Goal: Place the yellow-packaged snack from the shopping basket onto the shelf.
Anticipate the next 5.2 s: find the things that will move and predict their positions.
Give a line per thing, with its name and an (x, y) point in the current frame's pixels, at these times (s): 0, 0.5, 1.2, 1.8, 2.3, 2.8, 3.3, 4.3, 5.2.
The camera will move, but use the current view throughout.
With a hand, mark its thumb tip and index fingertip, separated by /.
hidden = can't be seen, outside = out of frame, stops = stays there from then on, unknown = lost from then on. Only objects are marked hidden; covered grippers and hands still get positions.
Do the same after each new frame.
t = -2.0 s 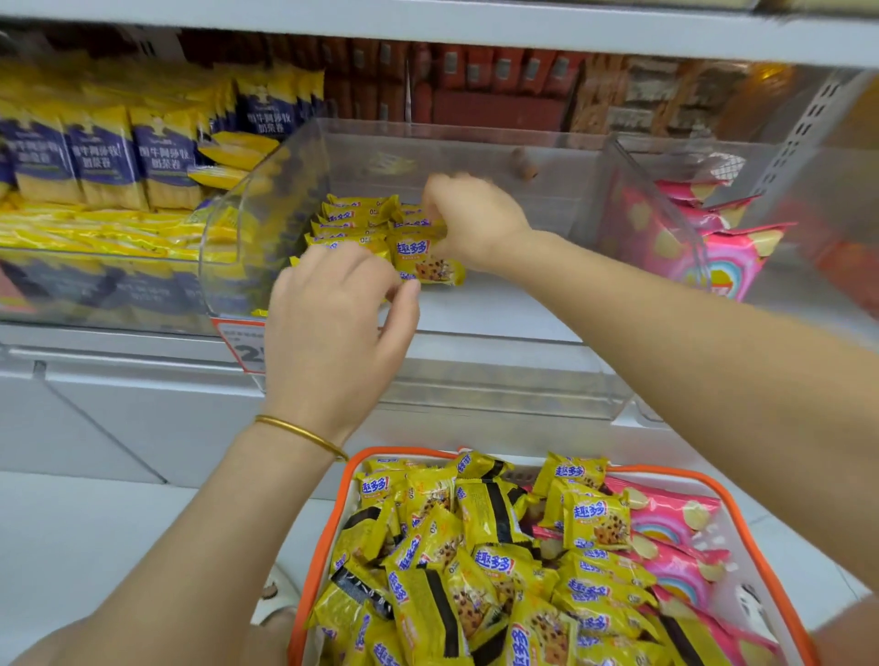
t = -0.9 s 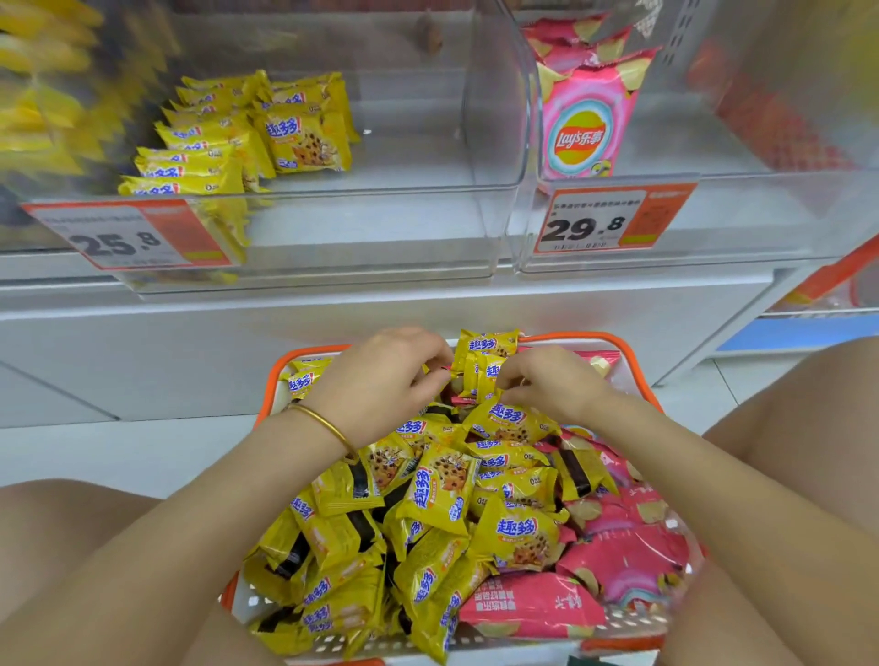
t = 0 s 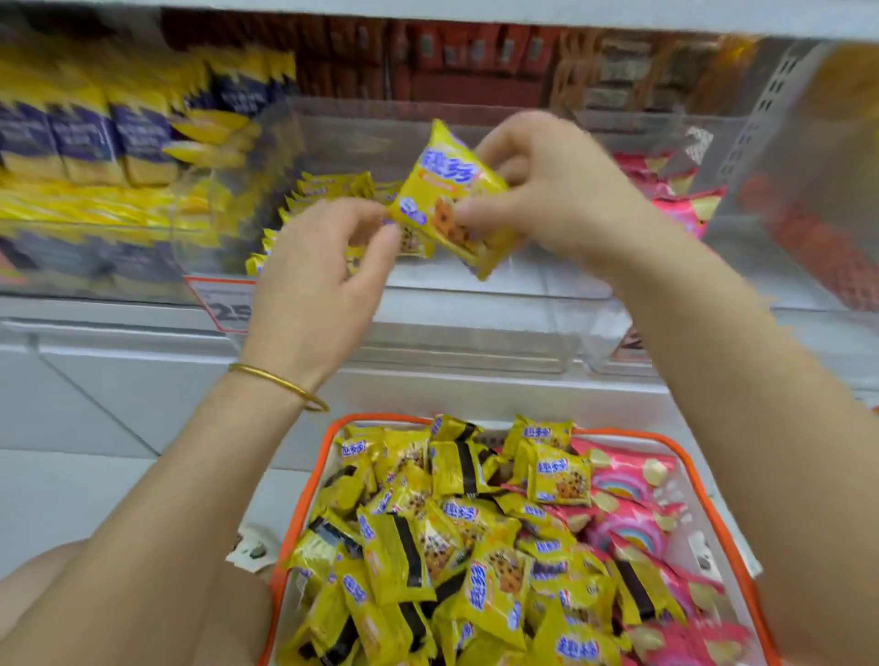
yellow cookie packet: (455, 199) (387, 241) (381, 228) (381, 228) (381, 228) (381, 228) (381, 228) hidden hidden
yellow cookie packet: (559, 478) (559, 478) (559, 478) (552, 453) (404, 231) (381, 251) (387, 245) stops
yellow cookie packet: hidden hidden hidden hidden (543, 465) (543, 465) (543, 465) (448, 199) (389, 255)
left hand: (395, 225)/(398, 225) (382, 262)/(353, 303) (490, 403)/(480, 404) (497, 372)/(511, 359) (384, 265)/(377, 287) (382, 269)/(369, 299) (474, 393)/(473, 385) (384, 275)/(382, 284) (393, 298)/(394, 279)
right hand: (442, 219)/(465, 187) (379, 241)/(384, 213) (540, 440)/(529, 428) (547, 466)/(564, 428) (393, 228)/(409, 204) (375, 254)/(379, 209) (555, 419)/(548, 415) (435, 190)/(460, 171) (425, 233)/(410, 201)

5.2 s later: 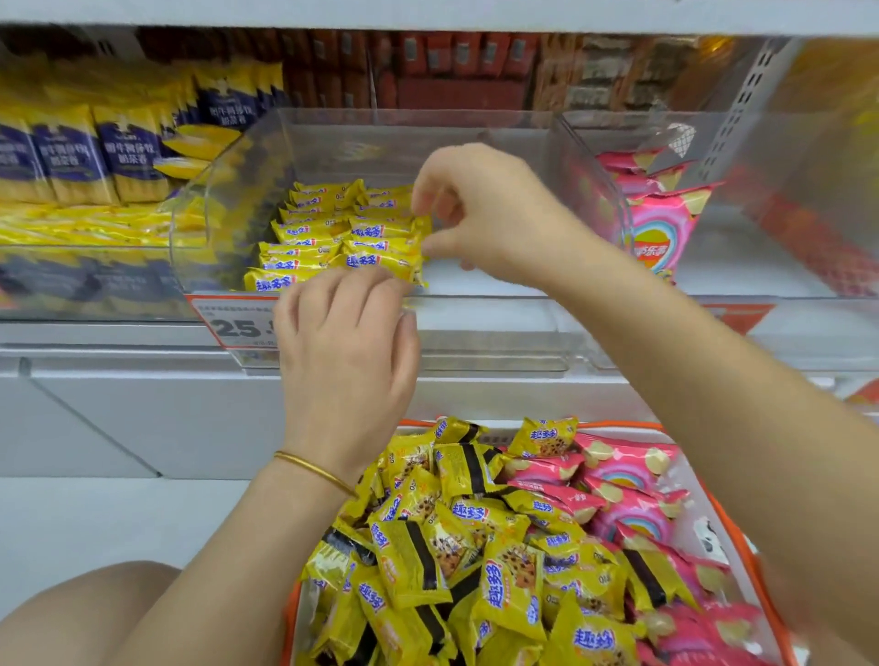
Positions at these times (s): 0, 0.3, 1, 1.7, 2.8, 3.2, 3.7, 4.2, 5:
yellow cookie packet: (544, 438) (537, 441) (527, 380) (385, 269) (388, 281) stops
yellow cookie packet: (470, 470) (470, 470) (470, 470) (470, 470) (462, 469) (482, 444) (490, 393) (400, 286) (395, 300)
left hand: (403, 309)/(401, 289) (485, 400)/(487, 391) (420, 310)/(430, 282) (395, 298)/(387, 299) (450, 418)/(439, 426) (467, 421)/(455, 395) (479, 390)/(486, 357) (338, 273)/(348, 297) (430, 385)/(438, 382)
right hand: (430, 242)/(413, 211) (551, 438)/(542, 424) (518, 400)/(520, 341) (386, 282)/(389, 253) (460, 506)/(456, 452) (495, 421)/(495, 441) (492, 398)/(494, 361) (395, 294)/(390, 256) (501, 441)/(484, 435)

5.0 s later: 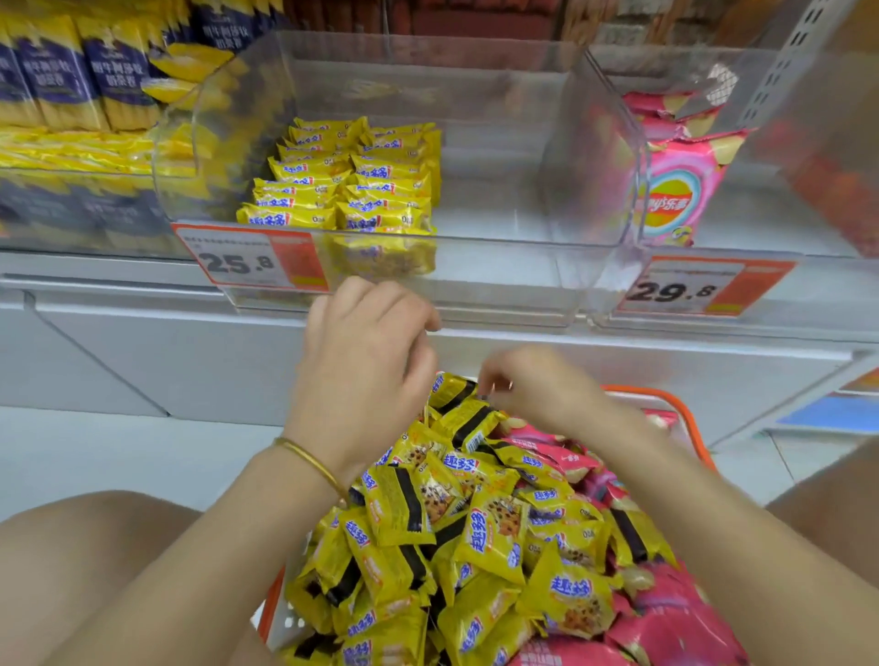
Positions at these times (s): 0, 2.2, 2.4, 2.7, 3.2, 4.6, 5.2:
yellow cookie packet: (385, 239) hidden (388, 253) (375, 247) (387, 207) hidden hidden
yellow cookie packet: (468, 423) (482, 176) (491, 178) (446, 232) (380, 266) stops
yellow cookie packet: (450, 391) (450, 391) (450, 391) (450, 391) (450, 391) (467, 200) (382, 109)
right hand: (494, 396)/(477, 389) (476, 181)/(489, 161) (488, 190)/(499, 145) (455, 251)/(450, 212) (395, 275)/(408, 270) (482, 190)/(517, 180) (413, 124)/(399, 112)

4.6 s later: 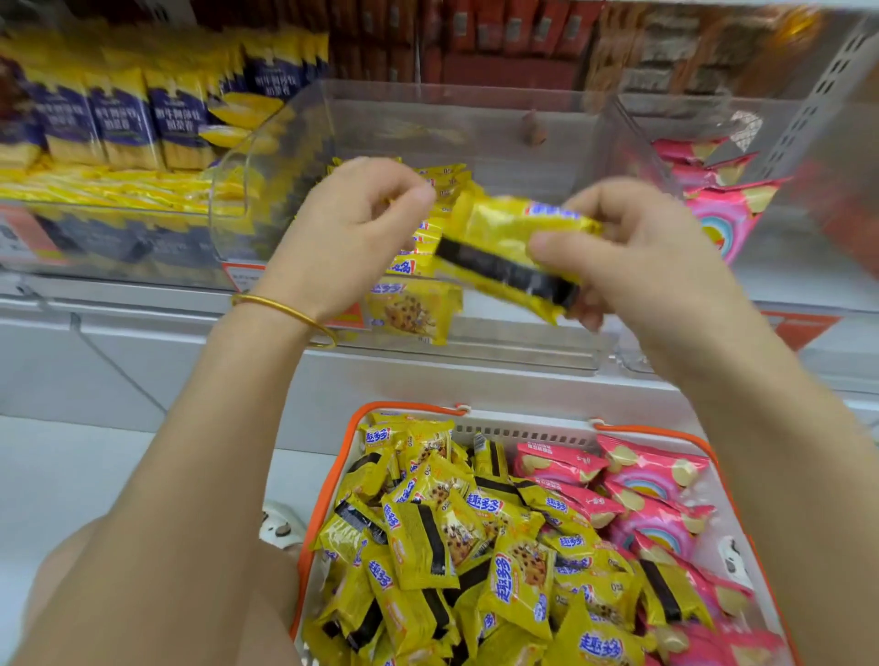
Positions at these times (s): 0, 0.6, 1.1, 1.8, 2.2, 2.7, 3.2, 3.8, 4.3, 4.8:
yellow cookie packet: (511, 253) (429, 162) (467, 262) (420, 310) (405, 311) (404, 312) (409, 318) stops
yellow cookie packet: (519, 577) (519, 577) (519, 577) (519, 577) (519, 577) (519, 577) (519, 577) (522, 595) (570, 454) (516, 204)
left hand: (424, 188)/(434, 205) (416, 195)/(431, 187) (425, 182)/(421, 231) (427, 236)/(412, 287) (395, 238)/(375, 295) (410, 243)/(396, 279) (510, 440)/(500, 433) (515, 489)/(508, 485) (562, 442)/(565, 408) (458, 215)/(472, 200)
right hand: (522, 240)/(558, 232) (454, 173)/(440, 161) (463, 248)/(447, 232) (444, 295)/(463, 290) (445, 292)/(450, 293) (460, 292)/(450, 294) (538, 468)/(518, 458) (502, 593)/(521, 535) (558, 459)/(556, 439) (507, 189)/(522, 154)

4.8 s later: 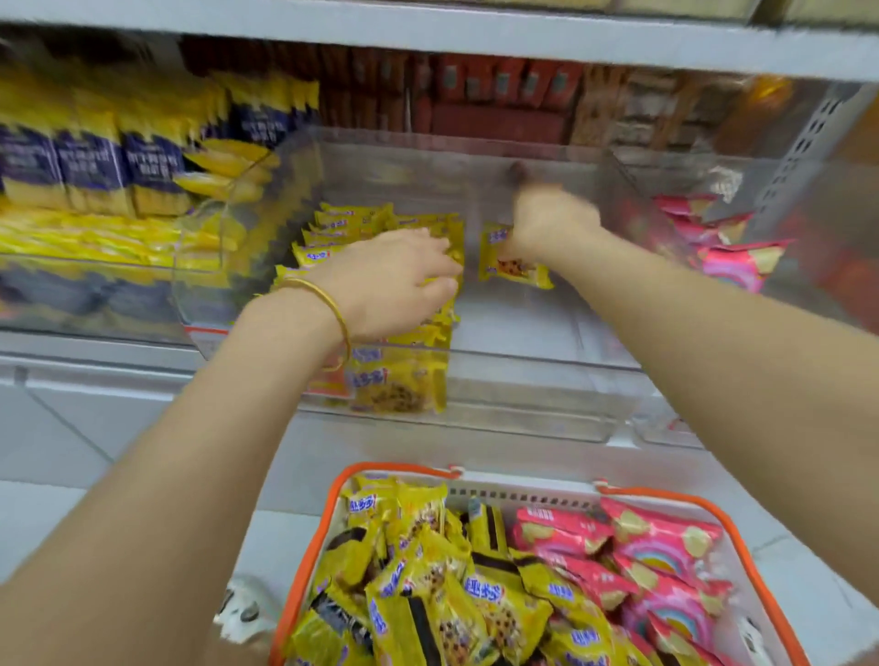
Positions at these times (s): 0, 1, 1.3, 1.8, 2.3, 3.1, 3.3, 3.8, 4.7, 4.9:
yellow cookie packet: (512, 257) (491, 242) (491, 242) (491, 242) (491, 242) hidden hidden hidden hidden hidden
yellow cookie packet: (554, 588) (554, 588) (554, 588) (545, 572) (559, 557) (512, 251) (494, 250) (477, 244) (504, 261) (504, 261)
left hand: (456, 274)/(469, 256) (481, 258)/(483, 231) (514, 481)/(521, 478) (523, 523)/(529, 523) (552, 524)/(545, 525) (451, 288)/(441, 280) (446, 299)/(450, 287) (444, 306)/(462, 286) (504, 492)/(498, 481) (513, 492)/(513, 488)
right hand: (503, 242)/(517, 206) (541, 184)/(501, 160) (570, 487)/(540, 493) (547, 590)/(545, 551) (572, 547)/(547, 531) (519, 247)/(531, 243) (508, 241)/(508, 210) (506, 243)/(504, 210) (555, 543)/(548, 543) (498, 601)/(509, 574)

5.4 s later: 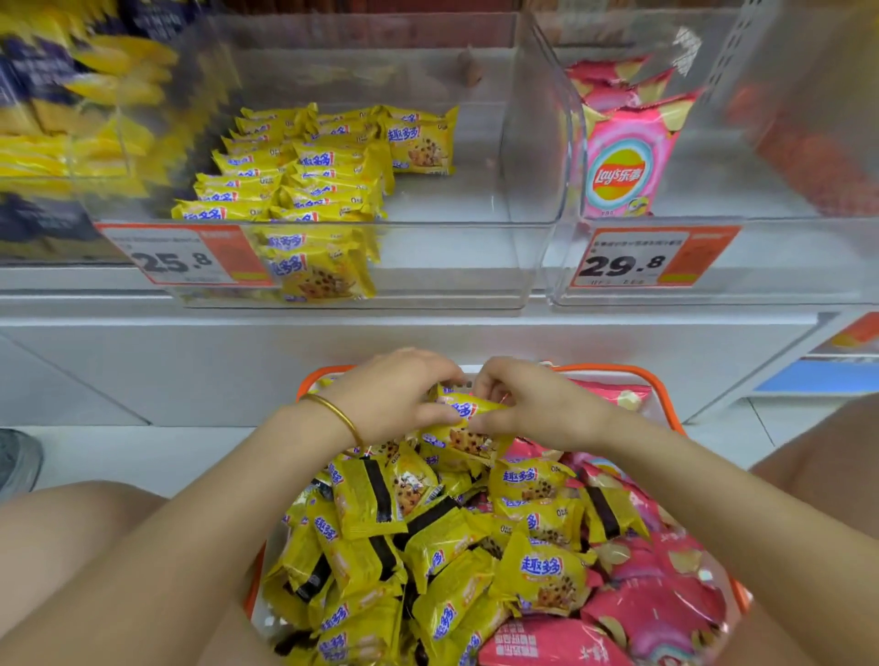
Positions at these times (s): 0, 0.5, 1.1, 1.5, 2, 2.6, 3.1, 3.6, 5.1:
yellow cookie packet: (461, 426) (429, 113) (409, 149) (415, 152) (415, 152) (415, 152) hidden hidden hidden
yellow cookie packet: (529, 478) (529, 478) (529, 478) (529, 478) (526, 478) (507, 257) (410, 160) (404, 165) (420, 177)
yellow cookie packet: (538, 519) (538, 519) (538, 519) (538, 519) (538, 519) (538, 519) hidden hidden (527, 450)
left hand: (465, 413)/(470, 375) (360, 136)/(354, 132) (359, 166)/(367, 166) (344, 150)/(356, 148) (460, 411)/(454, 419) (392, 194)/(396, 192) (353, 172)/(339, 212) (355, 181)/(329, 216) (511, 431)/(506, 390)
right hand: (466, 423)/(478, 401) (409, 125)/(436, 103) (408, 164)/(407, 119) (418, 110)/(391, 83) (512, 481)/(512, 448) (470, 237)/(508, 257) (420, 145)/(417, 126) (418, 155)/(408, 122) (520, 426)/(514, 418)

